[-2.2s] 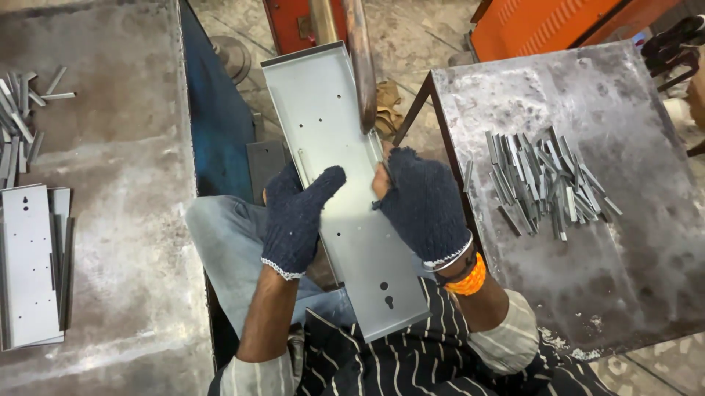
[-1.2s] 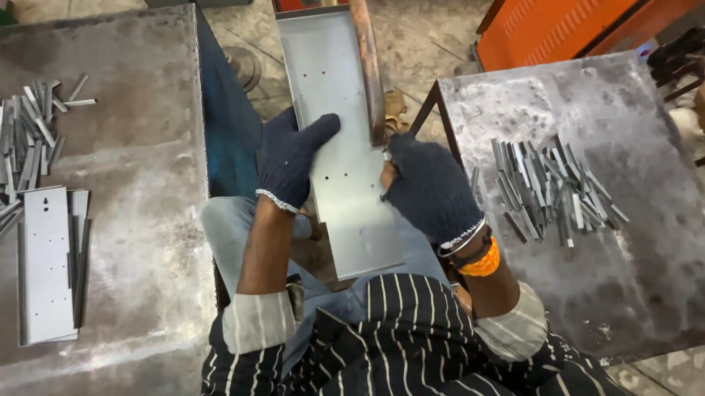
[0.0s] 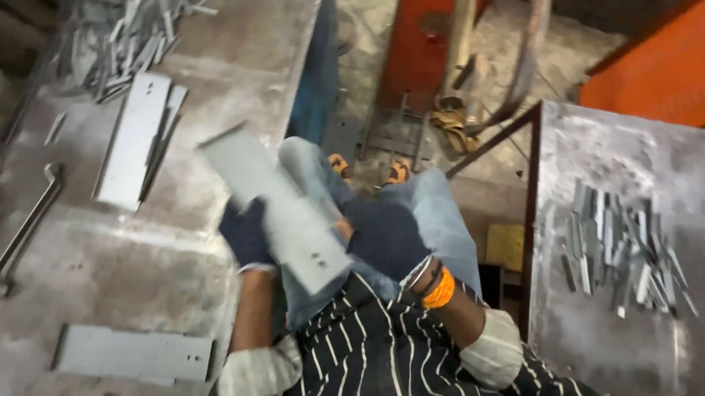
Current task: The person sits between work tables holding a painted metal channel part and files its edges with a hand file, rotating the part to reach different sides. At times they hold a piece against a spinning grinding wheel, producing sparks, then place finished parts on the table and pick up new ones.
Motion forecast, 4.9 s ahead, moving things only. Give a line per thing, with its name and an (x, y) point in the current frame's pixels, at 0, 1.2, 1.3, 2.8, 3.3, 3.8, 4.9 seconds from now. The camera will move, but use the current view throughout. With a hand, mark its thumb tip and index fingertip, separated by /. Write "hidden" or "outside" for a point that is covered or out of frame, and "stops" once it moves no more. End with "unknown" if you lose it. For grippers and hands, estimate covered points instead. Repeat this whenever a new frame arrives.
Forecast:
grey metal channel plate: (275, 207) (84, 333) (84, 333) (84, 333) (84, 333) hidden hidden
grey metal channel plate: (132, 140) (120, 159) (149, 161) (224, 177) (205, 151) (346, 176) (490, 206)
grey metal channel plate: (165, 132) (165, 132) hidden (261, 176) (242, 178) stops
flat metal hand file: hidden (307, 221) (307, 220) (323, 210) (336, 204) (477, 206) hidden
left hand: (260, 201)/(247, 192) (185, 177)/(143, 172) (193, 178)/(165, 176) (237, 180)/(251, 173) (208, 165)/(218, 156) (326, 159)/(328, 154) (451, 192)/(451, 189)
right hand: (342, 226)/(350, 219) (314, 226)/(321, 224) (314, 225)/(322, 227) (328, 214)/(334, 219) (341, 212)/(346, 213) (482, 211)/(478, 213) (568, 247)/(577, 250)

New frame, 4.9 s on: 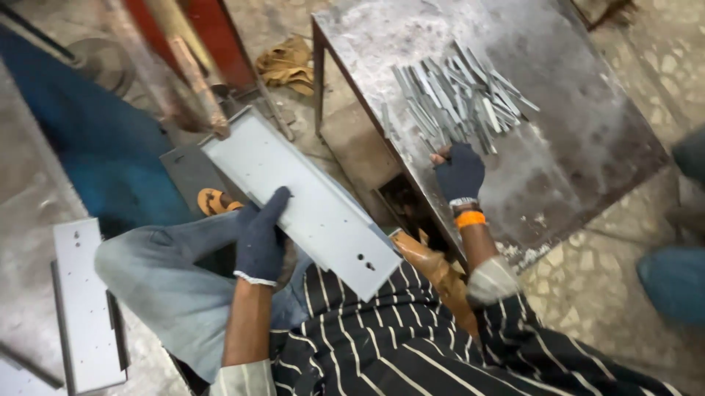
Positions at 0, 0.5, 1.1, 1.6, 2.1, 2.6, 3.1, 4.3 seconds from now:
grey metal channel plate: (301, 201) (238, 232) (81, 304) (92, 287) (70, 290) (18, 253) (38, 282) outside
small metal strip: hidden hidden (252, 191) (246, 165) (236, 153) (233, 157) (238, 174) hidden
left hand: (279, 195)/(284, 187) (277, 228)/(281, 216) (217, 229)/(201, 209) (205, 196)/(198, 170) (198, 188)/(190, 165) (162, 150)/(157, 129) (184, 179)/(173, 153) outside/(137, 390)
right hand: (431, 158)/(440, 156) (292, 203)/(294, 189) (259, 213)/(248, 182) (244, 190)/(262, 186) (242, 173)/(265, 177) (248, 188)/(257, 176) (258, 213)/(250, 194) (135, 395)/(155, 377)

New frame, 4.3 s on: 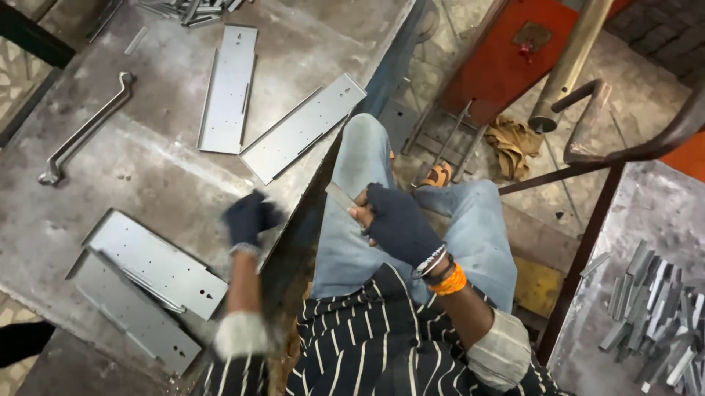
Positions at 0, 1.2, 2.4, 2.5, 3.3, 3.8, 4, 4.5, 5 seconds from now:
grey metal channel plate: (303, 128) (398, 145) (513, 221) (515, 219) (490, 184) (538, 183) (564, 185) (585, 173) (611, 152)
flat metal hand file: (344, 199) (491, 180) (584, 227) (559, 214) (511, 191) hidden hidden hidden hidden
small metal strip: hidden hidden hidden hidden hidden (570, 189) (601, 180) (612, 168) (623, 160)
left hand: (256, 192)/(264, 197) (394, 121)/(390, 114) (507, 204)/(506, 196) (510, 205)/(508, 198) (485, 192)/(480, 185) (519, 179)/(511, 164) (544, 169)/(537, 155) (561, 150)/(557, 126) (579, 120)/(582, 103)
right hand: (349, 210)/(357, 213) (499, 190)/(493, 186) (575, 229)/(586, 248) (555, 222)/(572, 245) (513, 209)/(523, 193) (557, 204)/(563, 220) (585, 197)/(593, 209) (591, 179)/(610, 194) (604, 175)/(617, 185)

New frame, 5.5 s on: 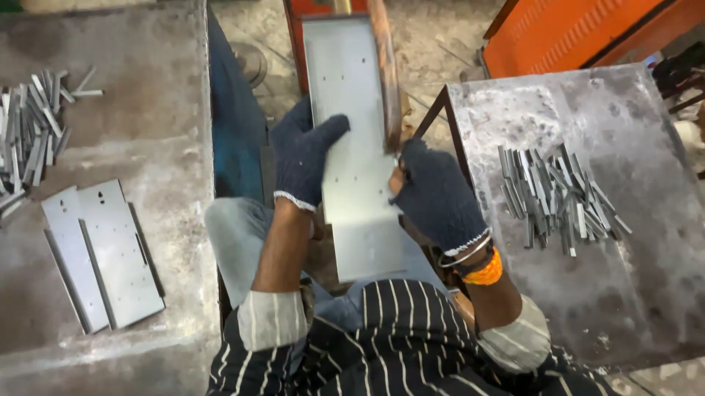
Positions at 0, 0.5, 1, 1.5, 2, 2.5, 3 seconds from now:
grey metal channel plate: (352, 148) (355, 158) (179, 335) outside stops
grey metal channel plate: (120, 253) (120, 253) (120, 253) (120, 253) (120, 253) (97, 265) (88, 225)
flat metal hand file: hidden hidden (215, 287) (183, 300) (239, 267) (235, 262) (256, 239)
left hand: (342, 123)/(339, 101) (349, 143)/(342, 119) (176, 329)/(161, 321) (137, 343)/(148, 339) (145, 252)/(159, 231) (141, 253)/(152, 241) (131, 230)/(137, 224)
right hand: (395, 175)/(404, 163) (397, 176)/(410, 172) (231, 295)/(239, 281) (191, 308)/(209, 301) (244, 271)/(257, 271) (242, 271)/(253, 270) (260, 247)/(264, 245)

